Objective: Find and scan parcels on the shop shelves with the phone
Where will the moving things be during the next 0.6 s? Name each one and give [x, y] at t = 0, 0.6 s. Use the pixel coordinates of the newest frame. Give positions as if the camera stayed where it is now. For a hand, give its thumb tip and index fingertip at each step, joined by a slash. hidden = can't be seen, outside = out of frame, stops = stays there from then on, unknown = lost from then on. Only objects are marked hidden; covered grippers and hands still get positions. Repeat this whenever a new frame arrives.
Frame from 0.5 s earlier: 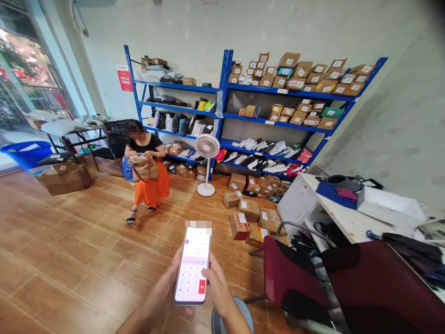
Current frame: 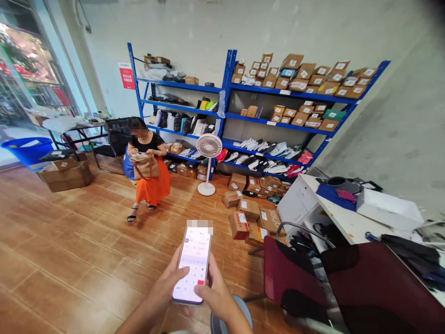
left hand: [192, 264]/[187, 243] [178, 288]/[185, 239]
right hand: [195, 290]/[196, 250] [198, 266]/[194, 247]

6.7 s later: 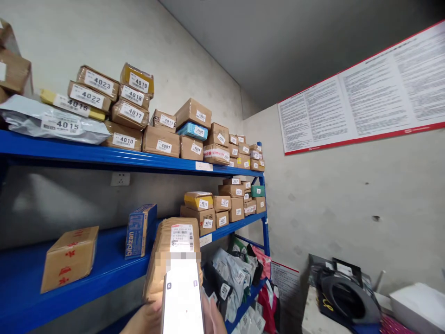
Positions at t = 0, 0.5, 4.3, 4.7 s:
smartphone: hidden [213, 323] [180, 236] [180, 236]
tape-wrapped brown parcel with shipping label: [174, 240] [173, 230] [184, 211] [184, 211]
long cardboard box labeled 4007: [221, 219] [221, 219] hidden [241, 206]
flat cardboard box labeled 4014: [221, 202] [221, 202] hidden [238, 191]

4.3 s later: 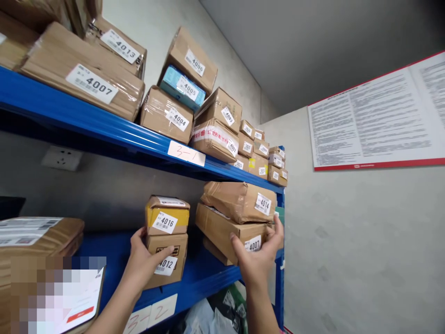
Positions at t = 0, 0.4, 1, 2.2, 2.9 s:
long cardboard box labeled 4007: hidden [247, 254] [269, 296] [238, 253] [230, 259]
flat cardboard box labeled 4014: hidden [243, 215] [260, 229] [183, 189] [179, 182]
left hand: [169, 242]/[145, 226] [213, 239]/[229, 197] [232, 271]/[264, 239] [158, 204]/[184, 187] [173, 181]/[164, 162]

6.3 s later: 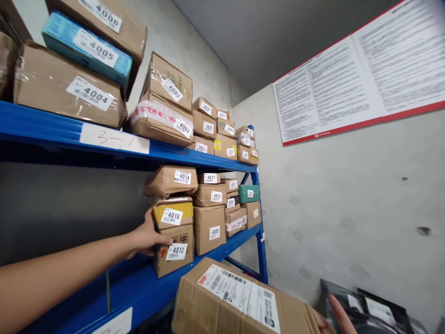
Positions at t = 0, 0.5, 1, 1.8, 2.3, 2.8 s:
long cardboard box labeled 4007: hidden [169, 288] [130, 264] [94, 281] stops
left hand: [175, 238]/[156, 210] [131, 222]/[128, 203] unknown

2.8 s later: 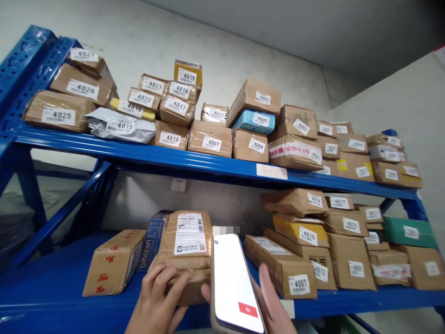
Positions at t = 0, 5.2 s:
smartphone: [235, 281] outside
tape-wrapped brown parcel with shipping label: [186, 249] [279, 234]
left hand: [180, 290]/[190, 273] [284, 250]/[279, 223]
right hand: [251, 256]/[210, 260] outside/[365, 323]

